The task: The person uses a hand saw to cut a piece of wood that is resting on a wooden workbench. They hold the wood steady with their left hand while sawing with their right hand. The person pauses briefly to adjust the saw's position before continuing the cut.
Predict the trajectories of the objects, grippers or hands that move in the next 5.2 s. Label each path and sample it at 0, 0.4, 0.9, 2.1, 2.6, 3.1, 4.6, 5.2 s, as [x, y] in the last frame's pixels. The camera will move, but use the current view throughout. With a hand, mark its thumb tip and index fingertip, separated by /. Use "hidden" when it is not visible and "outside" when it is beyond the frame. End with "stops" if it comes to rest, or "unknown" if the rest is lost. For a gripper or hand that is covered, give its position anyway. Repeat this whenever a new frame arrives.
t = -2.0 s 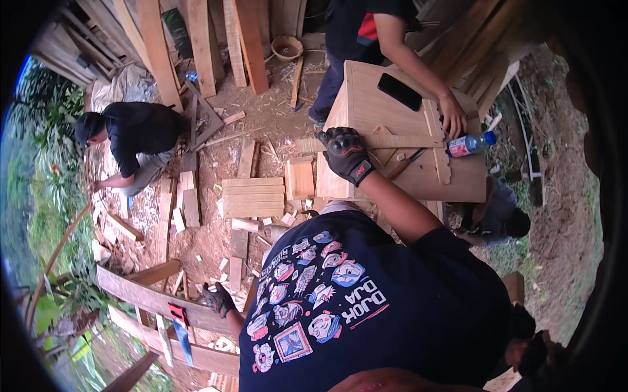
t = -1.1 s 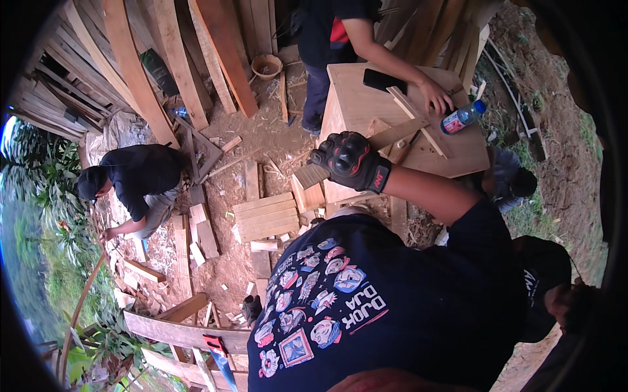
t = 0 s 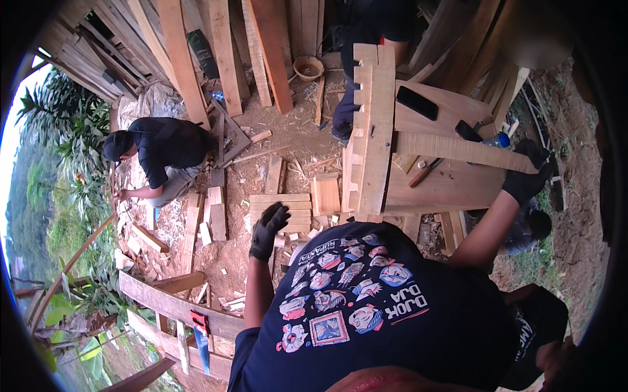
T-shaped wooden rake with notched head: [414, 144] [350, 129] [271, 166] [394, 139] [402, 133] [396, 128] stops
left hand: [278, 213]/[280, 204] [303, 188]/[310, 173] [234, 229]/[236, 213] [275, 223]/[278, 220] [278, 235]/[280, 235] [268, 250]/[269, 247] [241, 308]/[242, 311] [215, 314]/[222, 319]
right hand: [549, 168]/[544, 157] [504, 132]/[490, 130] [399, 147]/[383, 154] [426, 171]/[435, 162] [433, 161]/[441, 150] [438, 160]/[447, 148] [298, 204]/[303, 196] [233, 173]/[239, 163]

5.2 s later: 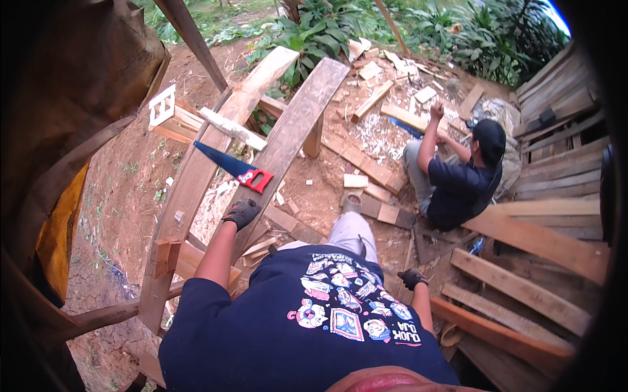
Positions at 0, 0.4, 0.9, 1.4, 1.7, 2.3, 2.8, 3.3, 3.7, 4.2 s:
hand saw with red handle and blue blade: [234, 167] [234, 167] [234, 167] [234, 167] [234, 167] [234, 167] [231, 169] [231, 168] [233, 166] [223, 144]
pale round wooden stick: [234, 129] [234, 129] [234, 129] [226, 131] [225, 130] [210, 207] [223, 219] [230, 217] [232, 219] [236, 218]
left hand: [261, 208]/[254, 206] [278, 180]/[269, 184] [260, 156]/[241, 163] [257, 137]/[244, 153] [254, 137]/[247, 149] [248, 216]/[238, 233] [259, 230]/[247, 244] [265, 230]/[253, 238] [266, 234]/[260, 241] [264, 226]/[253, 237]
right hand: [397, 274]/[403, 281] [401, 173]/[406, 172] [389, 185]/[397, 188] [401, 178]/[408, 187] [392, 172]/[401, 180] [330, 152]/[339, 147] [276, 185]/[259, 188] [276, 188]/[258, 187] [267, 189]/[253, 190] [240, 148]/[219, 145]

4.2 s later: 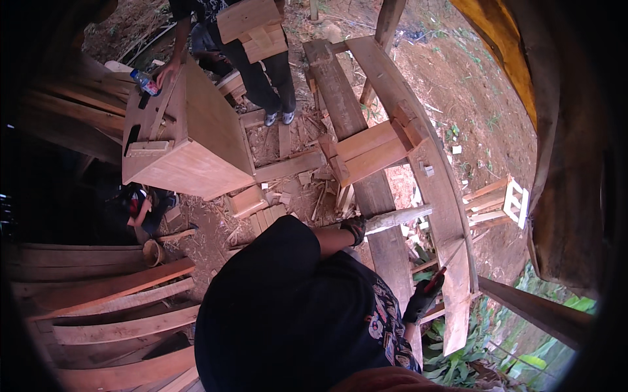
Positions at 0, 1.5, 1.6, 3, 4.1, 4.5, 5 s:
hand saw with red handle and blue blade: [443, 269] [440, 276] [440, 274] [442, 243] [443, 246] [447, 243] [448, 238]
left hand: [361, 233]/[361, 215] [400, 227]/[402, 204] stops
right hand: [426, 283]/[444, 271] [438, 310]/[452, 301] [438, 308]/[450, 298] [453, 275]/[458, 264] [447, 277]/[453, 265] [456, 277]/[462, 265] [454, 270]/[458, 257]

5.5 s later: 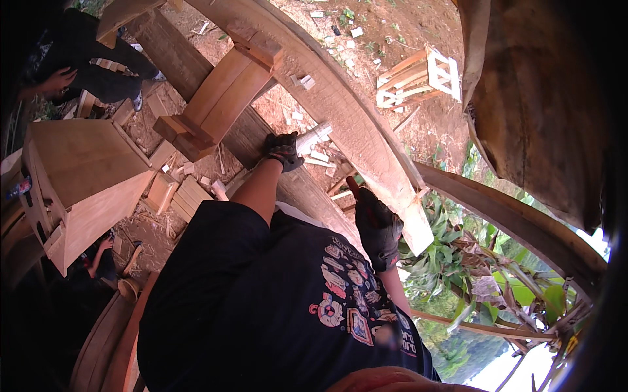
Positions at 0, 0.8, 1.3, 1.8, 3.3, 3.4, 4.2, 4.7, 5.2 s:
hand saw with red handle and blue blade: [341, 164] [335, 167] [336, 167] [333, 160] [345, 157] [346, 157] [343, 156] [358, 152] [335, 155]
pale round wooden stick: [290, 151] [283, 151] [282, 153] stops
right hand: [363, 205]/[358, 182] [353, 209]/[353, 189] [357, 211]/[350, 187] [367, 198]/[355, 175] [373, 193]/[372, 179] [375, 194]/[371, 181] [371, 194]/[368, 180] [387, 190]/[386, 178] [355, 187]/[352, 173]

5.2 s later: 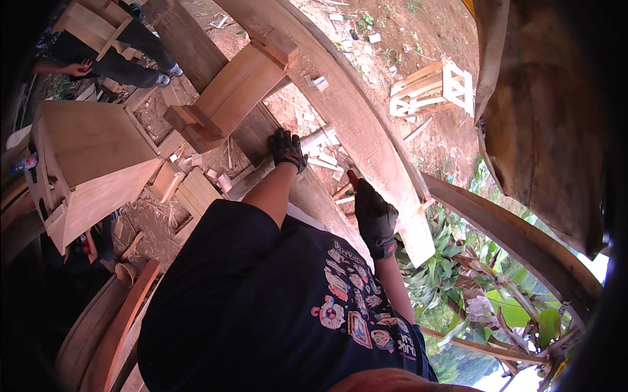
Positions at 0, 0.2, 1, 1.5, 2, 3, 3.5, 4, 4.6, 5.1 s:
hand saw with red handle and blue blade: [341, 158] [334, 147] [330, 143] [330, 141] [331, 149] [330, 144] [309, 112] [310, 117] [345, 153] [311, 112]
left hand: [305, 155]/[291, 134] [305, 155]/[291, 134] [306, 156]/[292, 135] [305, 157]/[290, 135] [303, 156]/[289, 135] [305, 157]/[293, 139] [307, 160]/[296, 146] [298, 145]/[293, 133] [304, 156]/[295, 141] [304, 156]/[296, 141]
right hand: [359, 192]/[356, 178] [353, 181]/[348, 163] [348, 177]/[344, 157] [349, 181]/[346, 155] [349, 195]/[349, 165] [339, 196]/[344, 164] [322, 141]/[321, 121] [303, 143]/[306, 120] [370, 193]/[366, 169] [321, 140]/[319, 121]

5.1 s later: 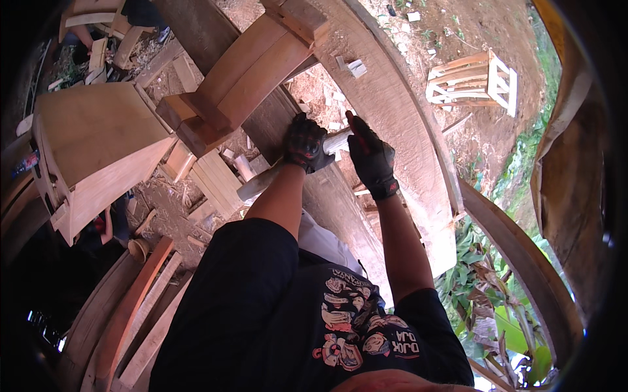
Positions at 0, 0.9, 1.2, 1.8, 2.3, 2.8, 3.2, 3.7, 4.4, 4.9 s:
hand saw with red handle and blue blade: [343, 106] [346, 106] [350, 113] [346, 108] [366, 145] [349, 120] [345, 105] [387, 182] [333, 93] [378, 156]
right hand: [354, 142]/[354, 118] [355, 138]/[357, 118] [361, 149]/[362, 126] [355, 145]/[356, 120] [380, 196]/[384, 165] [363, 159]/[363, 133] [354, 140]/[354, 116] [407, 244]/[411, 216] [338, 113]/[338, 99] [396, 202]/[397, 177]

